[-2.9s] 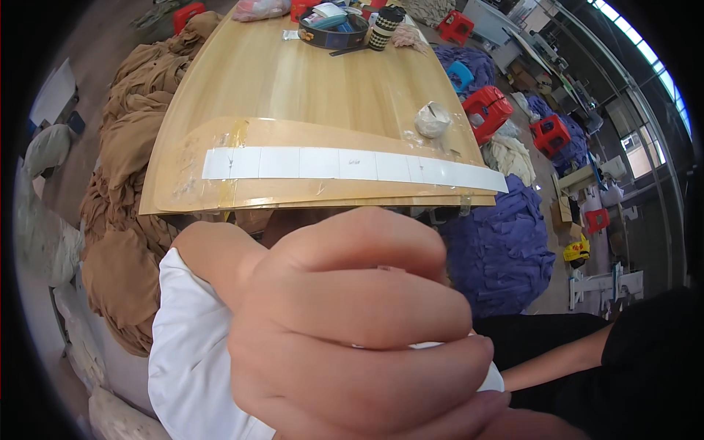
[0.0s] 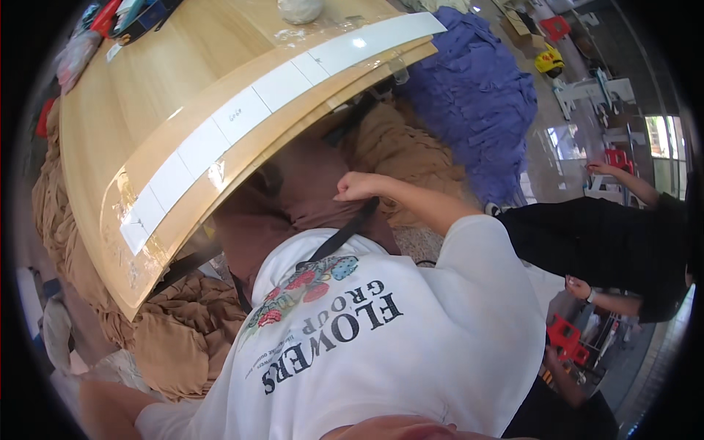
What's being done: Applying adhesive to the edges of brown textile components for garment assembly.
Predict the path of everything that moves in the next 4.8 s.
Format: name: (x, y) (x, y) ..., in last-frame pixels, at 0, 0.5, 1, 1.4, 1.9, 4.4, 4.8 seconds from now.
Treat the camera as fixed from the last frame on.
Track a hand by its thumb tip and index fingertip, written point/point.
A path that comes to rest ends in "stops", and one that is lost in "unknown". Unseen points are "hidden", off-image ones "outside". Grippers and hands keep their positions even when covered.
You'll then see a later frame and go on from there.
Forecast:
brown knit cardigan: hidden hidden hidden hidden hidden (444, 151) (254, 248)
bundle of brown knit garments: hidden hidden hidden hidden hidden (411, 129) (360, 234)
right hand: (334, 201)/(348, 201) (340, 207)/(353, 205) (382, 174)/(381, 181) (388, 200)/(386, 199) (365, 218)/(366, 222) (454, 152)/(462, 134) (333, 87)/(313, 80)

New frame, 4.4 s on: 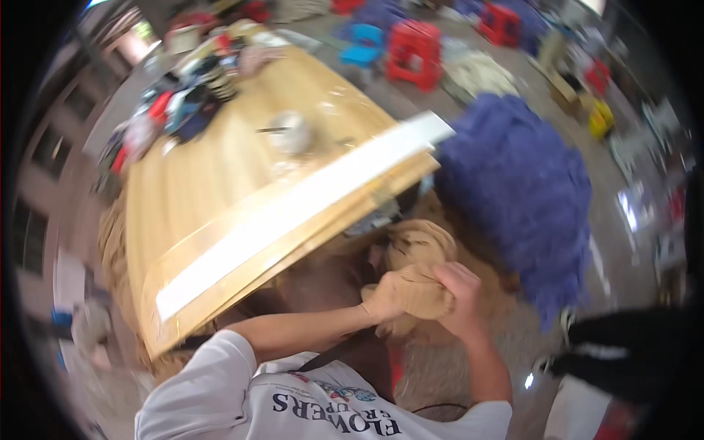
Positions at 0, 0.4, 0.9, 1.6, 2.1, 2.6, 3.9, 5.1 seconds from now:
brown knit cardigan: (420, 288) (175, 366) (209, 342) (145, 345) (204, 366) (220, 326) (235, 310) (246, 294)
bundle of brown knit garments: (420, 247) (316, 372) (299, 337) stops
left hand: (425, 293)/(430, 281) (176, 411)/(153, 345) (224, 369)/(221, 356) (64, 346)/(66, 334) (160, 362)/(166, 357) (177, 322)/(180, 320) (179, 307)/(180, 308) (308, 247)/(299, 218)
right hand: (425, 292)/(431, 270) (187, 289)/(167, 290) (165, 320)/(166, 316) (233, 316)/(232, 308) (290, 307)/(284, 288) (295, 231)/(291, 224) (314, 203)/(316, 202) (314, 202)/(319, 201)

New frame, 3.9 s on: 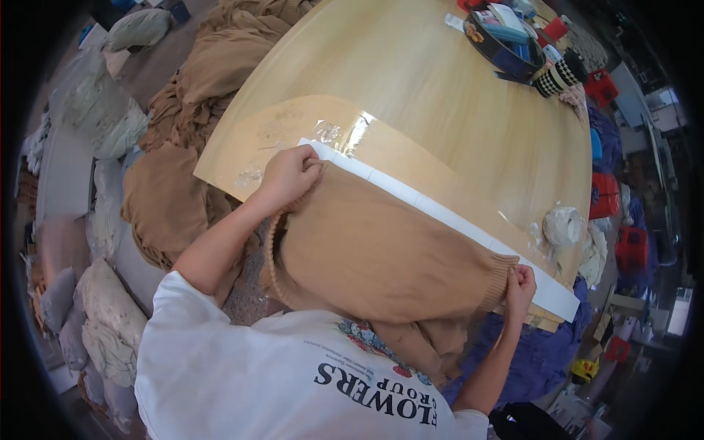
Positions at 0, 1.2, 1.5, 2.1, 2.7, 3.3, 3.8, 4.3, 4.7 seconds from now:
brown knit cardigan: (380, 251) (402, 250) (405, 248) (432, 258) (435, 257) (426, 246) (398, 243) stops
thin applicator stick: (572, 218) (572, 218) (572, 218) (572, 218) (572, 218) (572, 218) (562, 218) (568, 222) (576, 235)
left hand: (315, 167)/(311, 165) (485, 293)/(504, 272) (487, 296)/(508, 272) (485, 294)/(505, 272) (485, 292)/(507, 274) (488, 295)/(509, 274) (480, 308)/(508, 279) unknown
right hand: (511, 269)/(512, 269) (510, 266)/(510, 267) (513, 264)/(513, 267) (522, 254)/(515, 266) (513, 253)/(513, 262) (516, 260)/(516, 266) (555, 229)/(558, 232) (568, 218)/(565, 220) (578, 232)/(573, 231)

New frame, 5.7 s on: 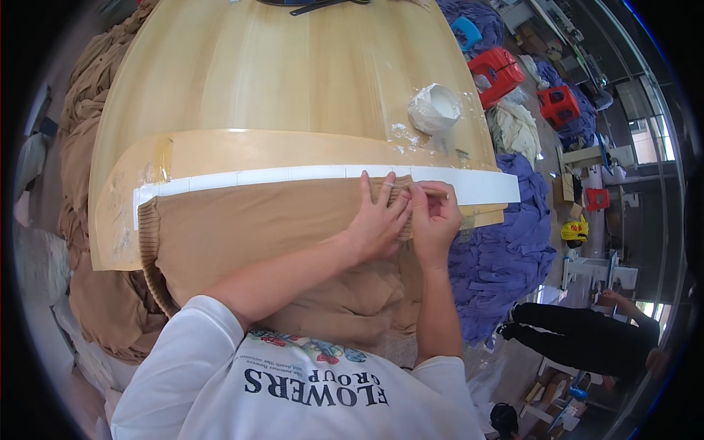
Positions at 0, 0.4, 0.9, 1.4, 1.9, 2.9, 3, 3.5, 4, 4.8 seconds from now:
brown knit cardigan: (264, 225) (258, 229) (250, 238) (251, 243) (260, 240) (308, 283) (310, 282) (197, 188) (291, 200) (324, 192)
thin applicator stick: (421, 194) (362, 188) (277, 200) (195, 206) (258, 130) (194, 230) (188, 225) (381, 122) (457, 97) (449, 115)
left hand: (398, 241)/(411, 200) (367, 209)/(379, 181) (407, 214)/(410, 189) (419, 222)/(419, 193) (417, 224)/(413, 192) (181, 290)/(184, 290) (182, 288)/(182, 280) (293, 288)/(296, 289) (193, 167)/(218, 162) (163, 45)/(185, 37)
right hand: (410, 190)/(414, 186) (362, 190)/(363, 185) (278, 198)/(282, 194) (203, 205)/(200, 199) (272, 149)/(261, 134) (218, 298)/(190, 286) (219, 288)/(201, 281) unknown

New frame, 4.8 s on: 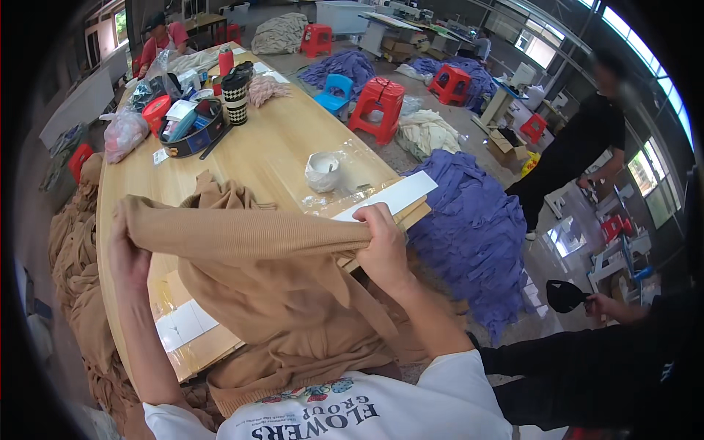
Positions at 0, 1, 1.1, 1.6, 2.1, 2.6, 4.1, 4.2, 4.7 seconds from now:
brown knit cardigan: (264, 258) (196, 128) (197, 140) (204, 239) (201, 247) (202, 249) (238, 239) (240, 238) (235, 241)
left hand: (138, 212)/(148, 203) (138, 119)/(136, 115) (131, 158)/(135, 158) (162, 304)/(164, 308) (164, 321)/(165, 319) (168, 324)/(167, 323) (330, 253)/(332, 244) (333, 251)/(336, 243) (343, 251)/(341, 245)
right hand: (365, 236)/(357, 216) (321, 120)/(323, 78) (315, 138)/(309, 101) (334, 213)/(327, 208) (331, 218)/(323, 214) (328, 220)/(321, 217) stops

